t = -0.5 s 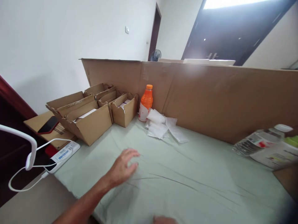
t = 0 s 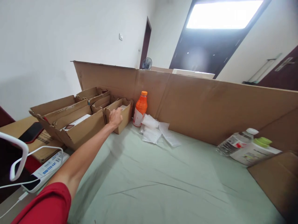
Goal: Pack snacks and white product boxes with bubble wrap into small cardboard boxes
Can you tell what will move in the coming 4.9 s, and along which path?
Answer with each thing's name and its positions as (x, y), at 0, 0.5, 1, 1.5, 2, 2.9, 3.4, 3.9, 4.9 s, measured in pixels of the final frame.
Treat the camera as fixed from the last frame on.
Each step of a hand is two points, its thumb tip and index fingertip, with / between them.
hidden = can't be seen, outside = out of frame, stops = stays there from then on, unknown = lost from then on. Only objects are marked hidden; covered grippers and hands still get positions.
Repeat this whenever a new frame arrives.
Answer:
cardboard box with white and purple packs: (120, 114) (111, 162) (133, 160) (156, 156) (152, 156) (160, 149) (162, 152) stops
bubble wrap sheet: (169, 135) (169, 135) (169, 135) (169, 135) (170, 134) (198, 178) (192, 180) (166, 213) (163, 221)
left hand: (119, 115)/(122, 110) (84, 181)/(62, 163) (117, 176)/(110, 162) (139, 166)/(132, 156) (137, 167)/(129, 159) (142, 155)/(134, 146) (156, 203)/(166, 194) (141, 217)/(150, 214) (138, 205)/(140, 202)

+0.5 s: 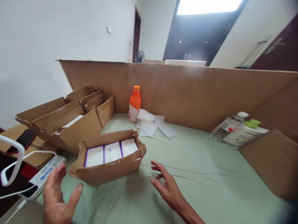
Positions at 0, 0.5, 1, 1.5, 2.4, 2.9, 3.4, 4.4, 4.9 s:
cardboard box with white and purple packs: (110, 159) (132, 155) (154, 149) (150, 149) (156, 142) (157, 144) stops
bubble wrap sheet: (165, 127) (165, 127) (165, 127) (167, 126) (196, 165) (190, 168) (165, 201) (163, 207) (169, 132)
left hand: (83, 179)/(60, 164) (118, 172)/(110, 158) (138, 159)/(131, 151) (136, 161)/(129, 154) (140, 149)/(132, 141) (156, 192)/(164, 183) (142, 206)/(151, 203) (139, 196)/(141, 193) (144, 130)/(142, 112)
right hand: (153, 178)/(151, 162) (158, 183)/(158, 163) (178, 178)/(174, 164) (174, 140)/(171, 138) (172, 164)/(170, 147) (203, 192)/(191, 183) outside/(178, 223) (179, 210)/(177, 204) (193, 137)/(193, 127)

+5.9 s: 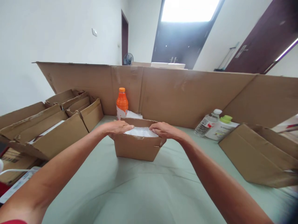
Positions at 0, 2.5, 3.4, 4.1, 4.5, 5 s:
cardboard box with white product box: (58, 137) (58, 137) (104, 161) (118, 170) (115, 150) (124, 150)
left hand: (135, 126)/(125, 135) (133, 213)/(141, 202) (84, 181)/(96, 168) (104, 190)/(99, 174) (105, 166)/(97, 155) (107, 165)/(99, 157)

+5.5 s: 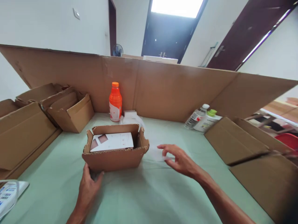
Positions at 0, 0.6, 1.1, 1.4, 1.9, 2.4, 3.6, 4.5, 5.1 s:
long bubble wrap strip: (157, 152) (156, 193) (154, 191) (154, 202) (153, 205) (154, 204) (153, 204) (157, 189) (154, 179)
small bubble wrap piece: (134, 119) (134, 119) (148, 132) (164, 155) (154, 186) (153, 186) (151, 179) hidden hidden
left hand: (103, 169)/(91, 159) outside/(150, 201) (143, 220)/(145, 218) outside/(149, 223) outside outside outside (144, 207)/(147, 210) (145, 197)/(145, 176)
right hand: (168, 159)/(166, 159) outside (147, 129)/(148, 126) (165, 145)/(164, 141) (162, 186)/(162, 174) (154, 183)/(149, 176) (158, 190)/(152, 190) (161, 191)/(151, 185) (161, 209)/(150, 200)

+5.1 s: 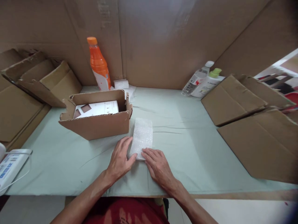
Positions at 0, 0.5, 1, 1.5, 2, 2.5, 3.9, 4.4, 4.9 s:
long bubble wrap strip: (142, 140) (139, 148) (138, 158) (139, 148) (136, 165) (131, 162) (125, 103) (128, 98) (122, 106)
left hand: (133, 153)/(133, 138) (132, 161)/(136, 151) (128, 168)/(133, 159) (126, 159)/(121, 146) (129, 173)/(135, 159) (121, 172)/(128, 162) (82, 111)/(96, 107) (112, 106)/(119, 112) (74, 100)/(85, 97)
right hand: (147, 160)/(138, 155) (150, 164)/(145, 157) (144, 168)/(139, 161) (142, 154)/(139, 147) (135, 173)/(136, 152) (135, 163)/(132, 153) (128, 96)/(132, 95) (124, 100)/(126, 94) (121, 102)/(123, 102)

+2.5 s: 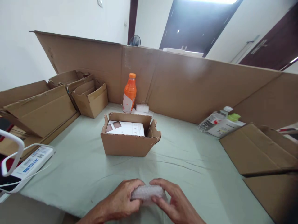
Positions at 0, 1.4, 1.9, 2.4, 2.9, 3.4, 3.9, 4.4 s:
cardboard box with white product box: (130, 136) (130, 136) (130, 136) (130, 136) (129, 137) (183, 170) (200, 167) (206, 168)
long bubble wrap strip: (148, 194) (151, 128) (155, 125) (147, 130) stops
left hand: (138, 203)/(146, 193) (129, 132)/(139, 131) (142, 129)/(145, 136) (126, 122)/(133, 121) (107, 149)/(102, 137) (157, 204)/(155, 177) (187, 222)/(194, 206) (185, 195)/(179, 168)
right hand: (156, 196)/(153, 183) (157, 124)/(159, 123) (154, 127)/(154, 122) (150, 127)/(150, 127) (151, 155)/(151, 142) (210, 189)/(210, 175) (231, 174)/(229, 163) (244, 181)/(228, 170)

